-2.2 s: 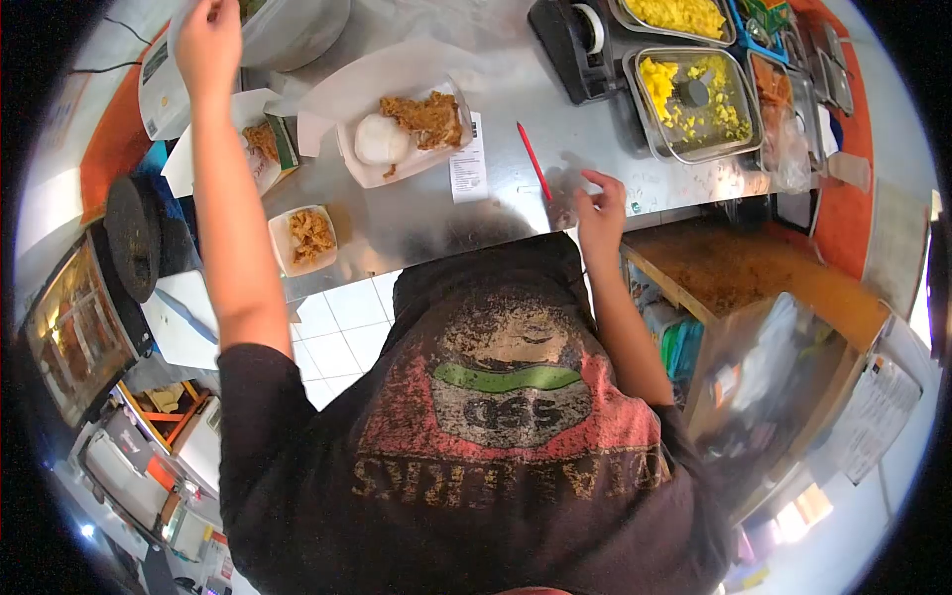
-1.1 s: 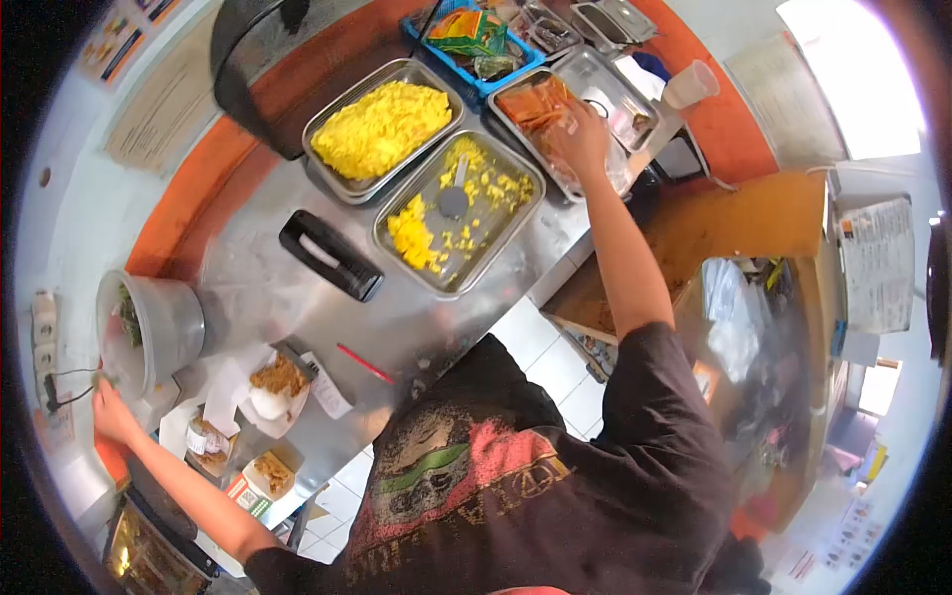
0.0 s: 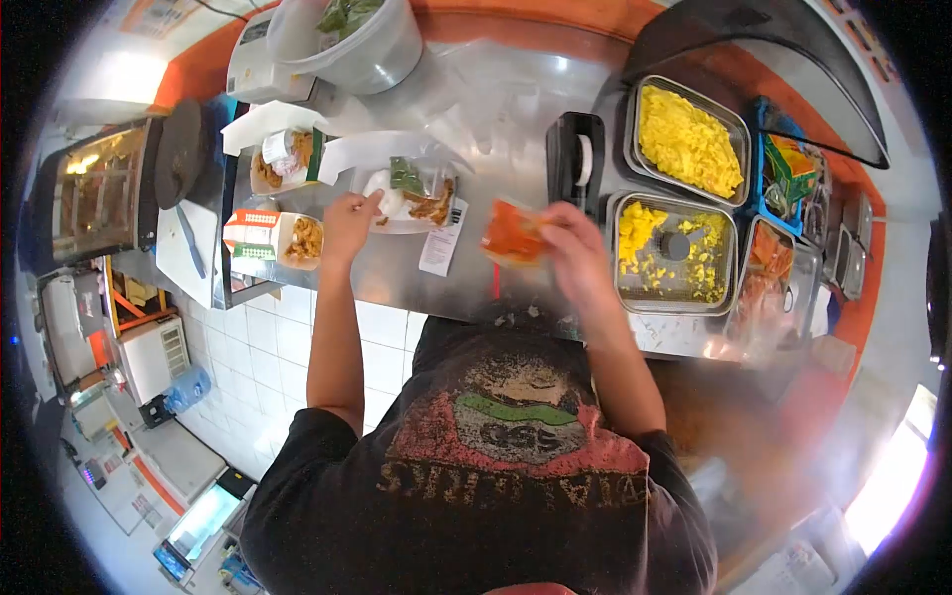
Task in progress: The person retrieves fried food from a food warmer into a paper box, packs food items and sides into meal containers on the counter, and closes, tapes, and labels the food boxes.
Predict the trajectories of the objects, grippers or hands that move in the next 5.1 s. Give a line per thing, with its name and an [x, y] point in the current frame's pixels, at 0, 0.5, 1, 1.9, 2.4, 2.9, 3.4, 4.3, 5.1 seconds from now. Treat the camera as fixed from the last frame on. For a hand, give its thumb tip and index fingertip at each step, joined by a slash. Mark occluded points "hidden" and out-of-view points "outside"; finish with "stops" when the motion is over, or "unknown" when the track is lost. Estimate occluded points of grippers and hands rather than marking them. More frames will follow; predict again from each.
red meal box with white interior: [405, 193] [401, 197] [414, 211] [410, 218] [413, 207] [433, 215] [426, 210] [432, 202] [416, 195]
orange sauce packet: [515, 234] [346, 230] [346, 230] hidden hidden hidden hidden hidden hidden
left hand: [377, 195]/[373, 217] [335, 185]/[327, 174] [355, 219]/[348, 217] [371, 251]/[370, 216] [387, 251]/[385, 207] [415, 255]/[423, 213] [406, 248]/[421, 201] [412, 241]/[418, 182] [411, 231]/[396, 174]
right hand: [544, 231]/[538, 218] [448, 177]/[457, 163] [449, 218]/[455, 210] [417, 277]/[432, 224] [434, 258]/[436, 219] [443, 255]/[440, 237] [613, 251]/[623, 246] [563, 249]/[564, 248] [570, 227]/[584, 227]

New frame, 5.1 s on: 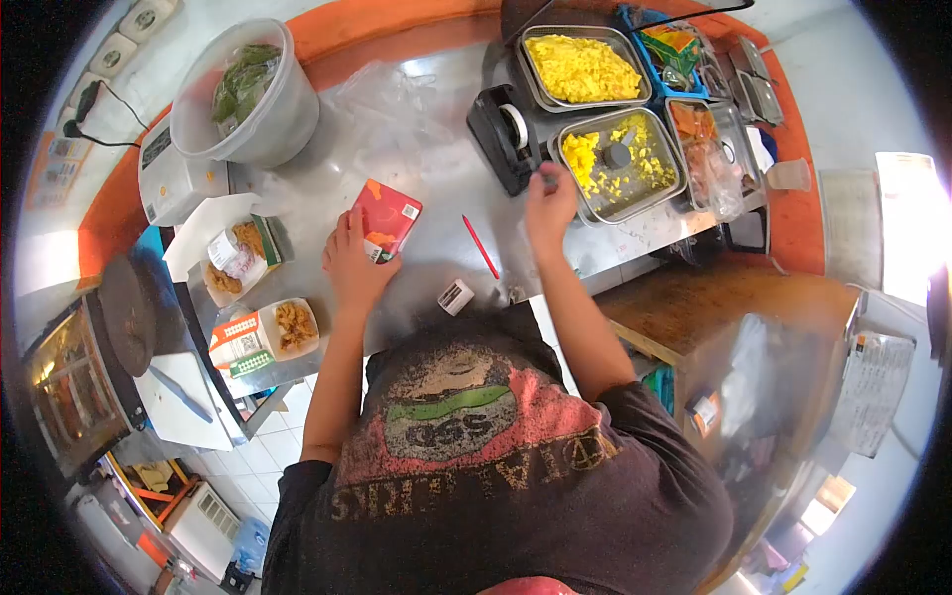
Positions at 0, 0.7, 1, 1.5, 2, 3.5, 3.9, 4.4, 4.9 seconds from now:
red meal box with white interior: [382, 222] [370, 234] [370, 234] [370, 234] [370, 234] [371, 238] [368, 244] [378, 233] [474, 267]
white order receipt: [455, 297] [457, 288] [394, 248] [421, 292] [454, 310] [353, 253] [358, 256] [370, 256] [452, 288]
left hand: [397, 253]/[359, 207] [457, 302]/[450, 304] [393, 248]/[393, 239] [411, 271]/[386, 254] [464, 321]/[459, 292] [339, 254]/[332, 242] [346, 262]/[351, 241] [391, 272]/[364, 244] [469, 311]/[457, 266]
right hand: [534, 175]/[546, 170] [541, 194]/[547, 197] [511, 216]/[511, 216] [382, 216]/[382, 209] [445, 212]/[444, 207] [399, 216]/[398, 213] [365, 237]/[367, 219] [467, 249]/[473, 246] [685, 405]/[686, 418]

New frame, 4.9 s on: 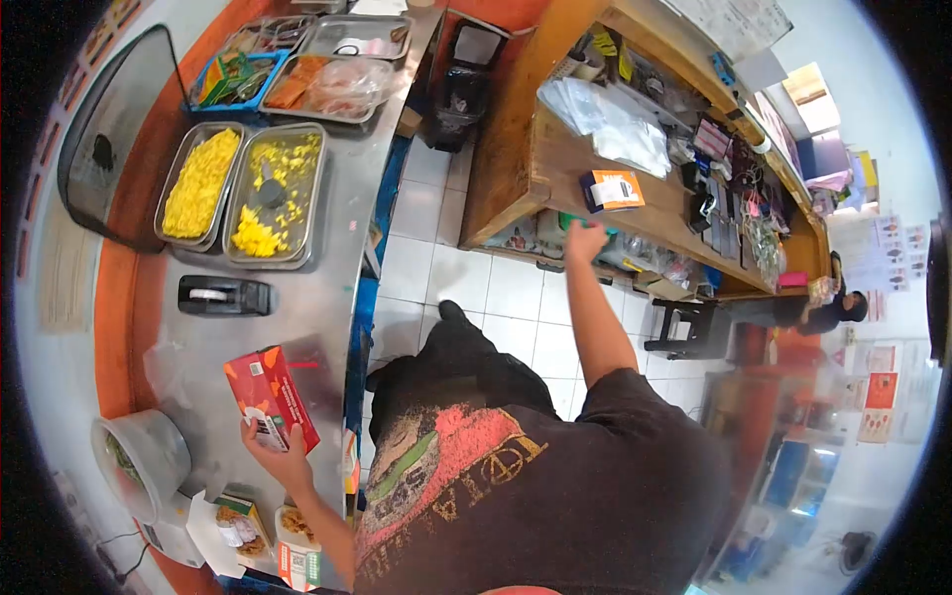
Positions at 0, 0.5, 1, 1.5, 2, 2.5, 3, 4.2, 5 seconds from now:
red meal box with white interior: [271, 400] [550, 182] [578, 166] stops
white order receipt: [269, 431] [542, 197] [572, 176] stops
small white box with orange lettering: [297, 535] [297, 535] [297, 535] [297, 535] [283, 484] [283, 472] [291, 456] [307, 446] [300, 479]
left hand: [295, 427]/[254, 420] [567, 203]/[551, 186] [524, 228]/[513, 211] [320, 565]/[328, 575] [308, 541]/[291, 558] [299, 512]/[284, 509] [279, 488]/[271, 485] [263, 474]/[273, 469] [237, 489]/[245, 480]
right hand: [574, 221]/[592, 224] [603, 184]/[633, 174] [582, 176]/[592, 169] [368, 396]/[349, 390] [320, 508]/[312, 525] [306, 482]/[290, 474] [277, 462]/[265, 451] [230, 289]/[230, 271] [256, 382]/[258, 379]

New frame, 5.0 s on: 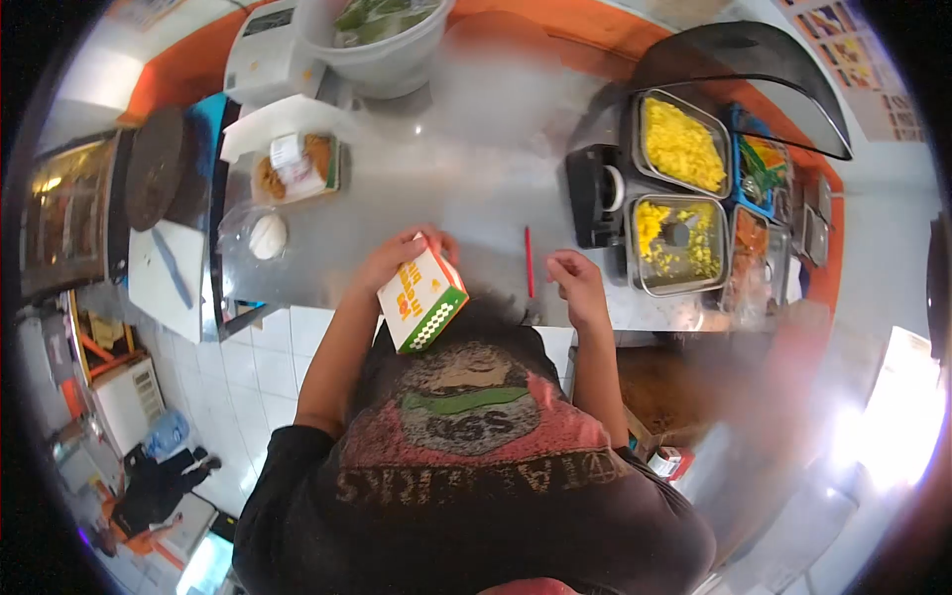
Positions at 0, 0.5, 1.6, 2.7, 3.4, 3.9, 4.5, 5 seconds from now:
small white box with orange lettering: [421, 297] [387, 323] [435, 215] stops
clear plastic container of rice: [265, 235] [265, 235] [271, 237] [280, 239] [348, 174] [351, 186] [367, 219] [383, 252]
left hand: [421, 237]/[431, 244] [382, 289]/[397, 286] [248, 252]/[254, 254] [266, 268]/[270, 264] [338, 224]/[343, 199] [336, 232]/[352, 204] [357, 250]/[357, 232] [300, 246]/[282, 229]
right hand: [549, 264]/[548, 262] [418, 315]/[439, 314] [616, 223]/[625, 221] [586, 271]/[588, 267] [379, 207]/[400, 200] [388, 224]/[394, 215] [419, 216]/[414, 210] outside

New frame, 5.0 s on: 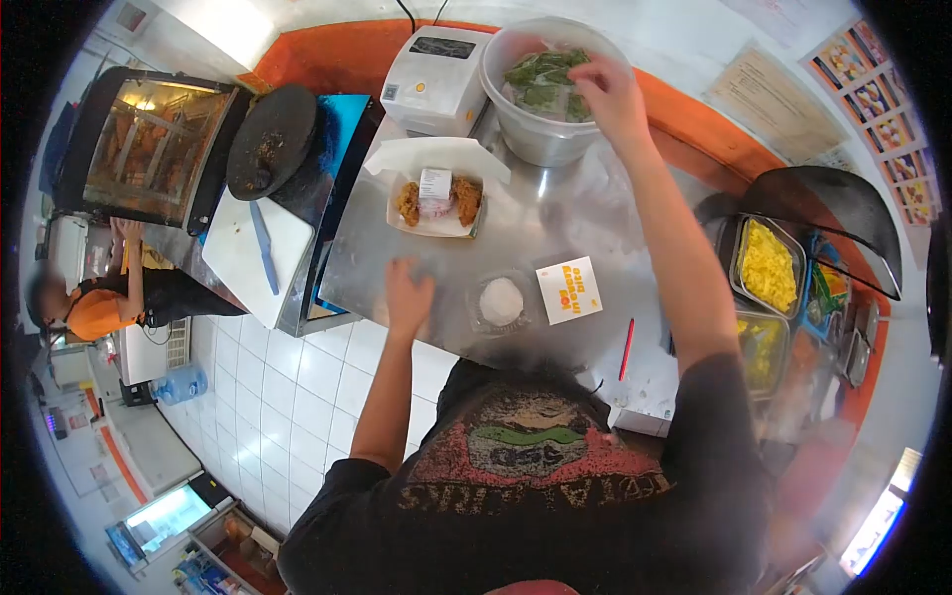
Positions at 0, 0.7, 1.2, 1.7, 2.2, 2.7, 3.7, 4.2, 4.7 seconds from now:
green and white box of fried chicken: [437, 202] [461, 250] [463, 256] stops
white order receipt: [434, 186] [434, 186] [434, 186] [434, 186] [461, 240] [451, 221] [397, 305] [442, 290] [632, 348]
small bag of green leaves: hidden hidden hidden [524, 64] [473, 271] stops
left hand: [427, 280]/[413, 259] [424, 275]/[410, 255] [426, 289]/[420, 273] [407, 308]/[406, 295] [444, 247]/[439, 251] [436, 238]/[432, 236] [382, 306]/[380, 301] [424, 287]/[430, 277] [616, 366]/[645, 348]
right hand: [585, 80]/[576, 69] [556, 103]/[558, 89] [542, 116]/[550, 114] [521, 66]/[527, 70] [513, 258]/[519, 245] [637, 365]/[648, 363] [481, 246]/[467, 232] [627, 270]/[631, 263] [629, 361]/[637, 361]

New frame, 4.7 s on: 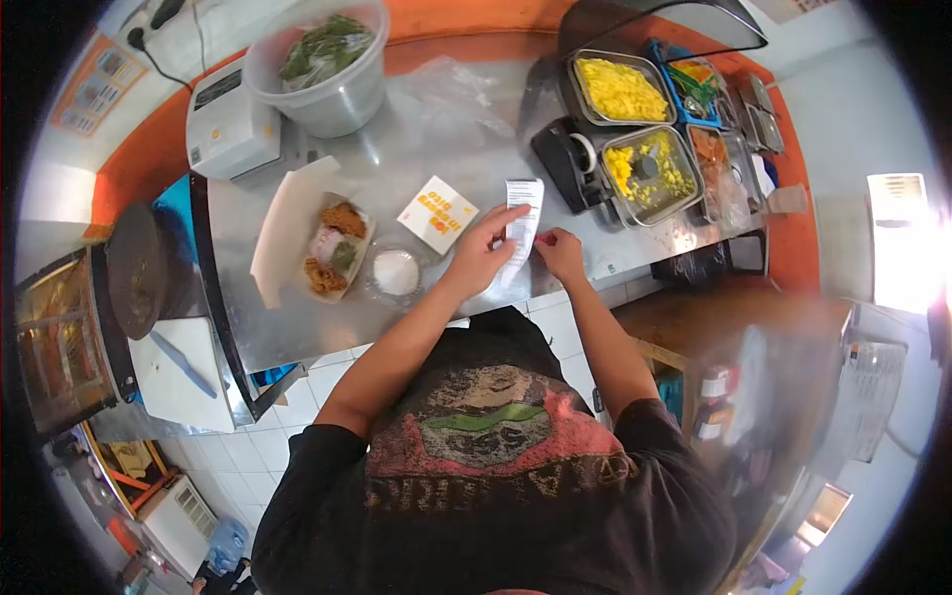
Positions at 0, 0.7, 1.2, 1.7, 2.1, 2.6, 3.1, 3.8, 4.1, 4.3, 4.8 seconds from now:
red pen: [541, 238] [552, 228] [550, 232] [559, 248] [561, 245] [565, 246] [501, 115] [309, 15] outside outside [295, 71]
small bag of green leaves: hidden hidden hidden hidden hidden hidden hidden [328, 38] [315, 14] [307, 30] [291, 59]
left hand: [513, 247]/[528, 213] [524, 252]/[507, 221] [532, 268]/[502, 218] [532, 266]/[510, 214] [534, 268]/[508, 215] [535, 268]/[508, 215] [531, 270]/[503, 216] [519, 269]/[487, 219] stops
right hand: [538, 244]/[546, 239] [546, 226]/[542, 223] [542, 231]/[539, 229] [548, 248]/[540, 241] [548, 245]/[541, 239] [552, 245]/[545, 240] [489, 134]/[470, 133] [325, 20]/[332, 14] [319, 1]/outside [312, 9]/[317, 6] [315, 81]/[303, 75]

